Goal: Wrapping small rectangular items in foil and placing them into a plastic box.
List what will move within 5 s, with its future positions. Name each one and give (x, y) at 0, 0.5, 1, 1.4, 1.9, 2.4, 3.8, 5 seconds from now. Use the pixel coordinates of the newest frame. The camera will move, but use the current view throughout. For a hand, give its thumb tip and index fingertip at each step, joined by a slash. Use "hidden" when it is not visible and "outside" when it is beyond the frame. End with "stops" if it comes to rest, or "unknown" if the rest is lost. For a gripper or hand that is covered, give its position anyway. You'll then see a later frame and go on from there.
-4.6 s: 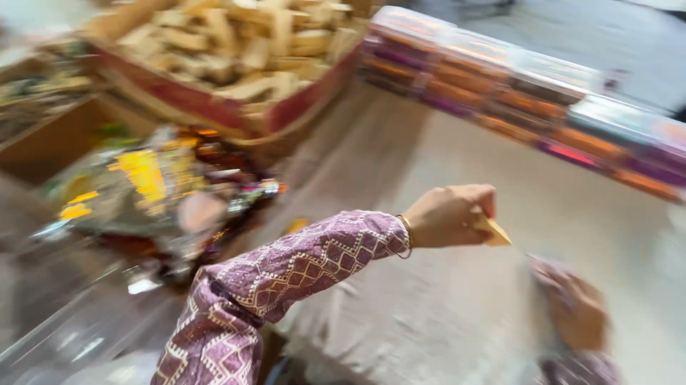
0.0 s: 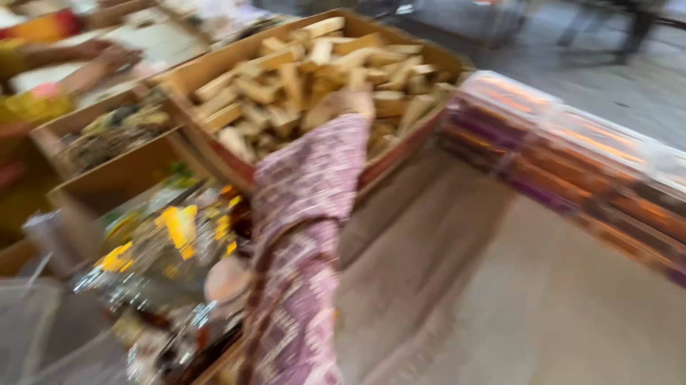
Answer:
small wooden block: hidden (502, 75) outside outside outside outside outside outside
left hand: (361, 102)/(351, 101) (470, 100)/(485, 88) outside outside outside outside outside outside

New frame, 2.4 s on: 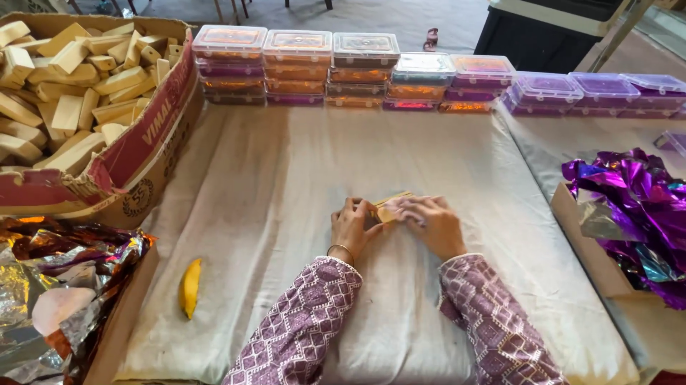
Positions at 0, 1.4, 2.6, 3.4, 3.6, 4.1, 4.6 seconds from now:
pale pink cloth: (405, 209) (391, 213) (409, 203) (386, 217) (428, 198) (395, 199) (388, 215)
right hand: (400, 221)/(398, 212) (389, 225)/(380, 213) (404, 215)/(396, 201) (387, 229)/(378, 214) (424, 191)/(430, 167) (398, 200)/(397, 188) (387, 220)/(384, 208)

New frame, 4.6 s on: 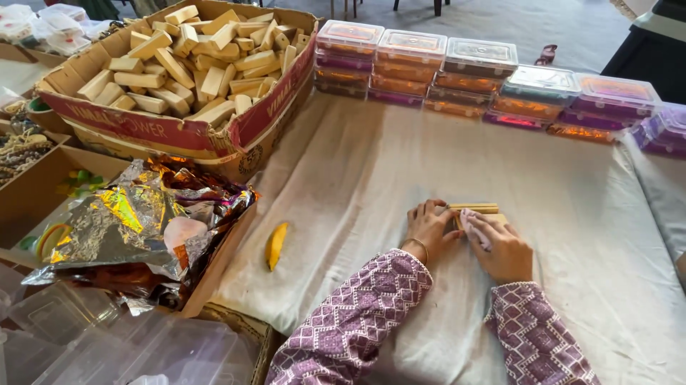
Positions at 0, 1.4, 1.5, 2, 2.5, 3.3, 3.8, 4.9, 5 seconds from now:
pale pink cloth: (475, 227) (474, 229) (476, 229) (493, 226) (494, 229) (508, 226) (513, 222) (516, 235) (517, 233)
left hand: (458, 235)/(456, 213) (457, 234)/(458, 214) (458, 235)/(457, 214) (463, 236)/(462, 216) (465, 236)/(464, 217) (469, 238)/(466, 219) (471, 237)/(465, 217) (469, 226)/(462, 209) (468, 218)/(460, 203)
right hand: (472, 231)/(471, 218) (470, 234)/(467, 220) (470, 236)/(468, 222) (489, 233)/(485, 219) (486, 234)/(487, 222) (498, 232)/(499, 221) (504, 228)/(508, 215) (521, 226)/(519, 213) (531, 220)/(525, 210)

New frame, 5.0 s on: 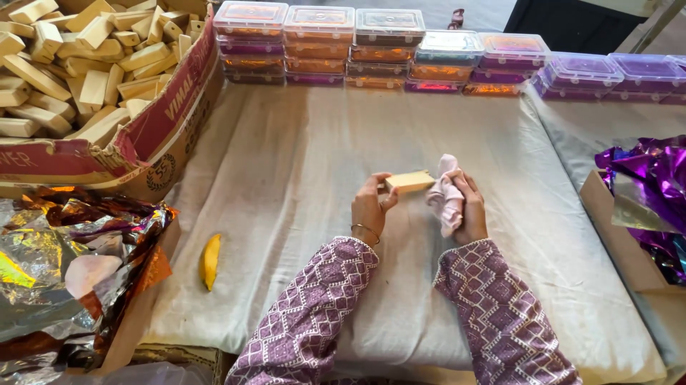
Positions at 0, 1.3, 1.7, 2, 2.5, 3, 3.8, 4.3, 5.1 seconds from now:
small wooden block: (409, 182) (422, 176) (425, 190) (424, 195) (417, 197) (416, 199) (415, 169) (453, 189) (416, 189)
pale pink cloth: (446, 195) (438, 203) (450, 200) (473, 186) (432, 189) (435, 191) (472, 188) (447, 192) (437, 208)
left hand: (400, 190)/(390, 177) (426, 212)/(389, 154) (422, 204)/(410, 169) (415, 208)/(410, 186) (411, 214)/(401, 190) (410, 213)/(396, 183) (412, 190)/(398, 168) (436, 225)/(440, 202) (417, 218)/(395, 165)
right hand: (455, 180)/(449, 172) (426, 189)/(425, 177) (444, 182)/(441, 182) (469, 176)/(475, 180) (432, 201)/(426, 188) (432, 201)/(428, 189) (492, 178)/(477, 179) (455, 177)/(449, 168) (433, 187)/(427, 184)

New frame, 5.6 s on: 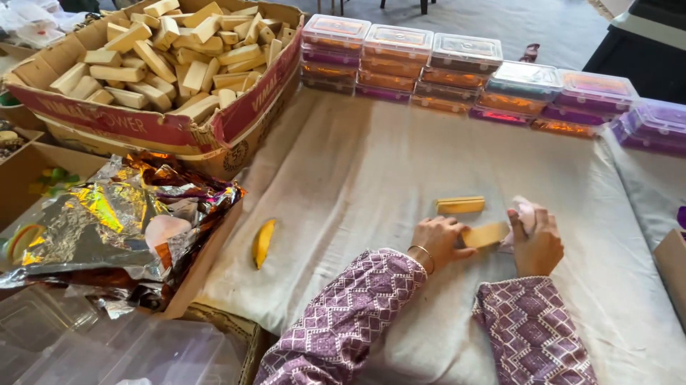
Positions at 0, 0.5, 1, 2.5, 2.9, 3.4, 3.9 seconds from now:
small wooden block: (485, 235) (476, 224) (475, 225) (488, 226) (476, 225) (486, 221) (489, 222)
pale pink cloth: (520, 218) (493, 221) (494, 224) (470, 232) (494, 222) (479, 227) (473, 229)
left hand: (474, 254)/(467, 230) (465, 235)/(457, 217) (463, 236)/(459, 216) (456, 237)/(455, 218) (461, 238)/(459, 219) stops
right hand: (511, 210)/(531, 205) (490, 232)/(488, 211) (488, 234)/(490, 220) (466, 233)/(463, 222) (487, 231)/(488, 217) (477, 233)/(477, 219) (471, 235)/(471, 220)

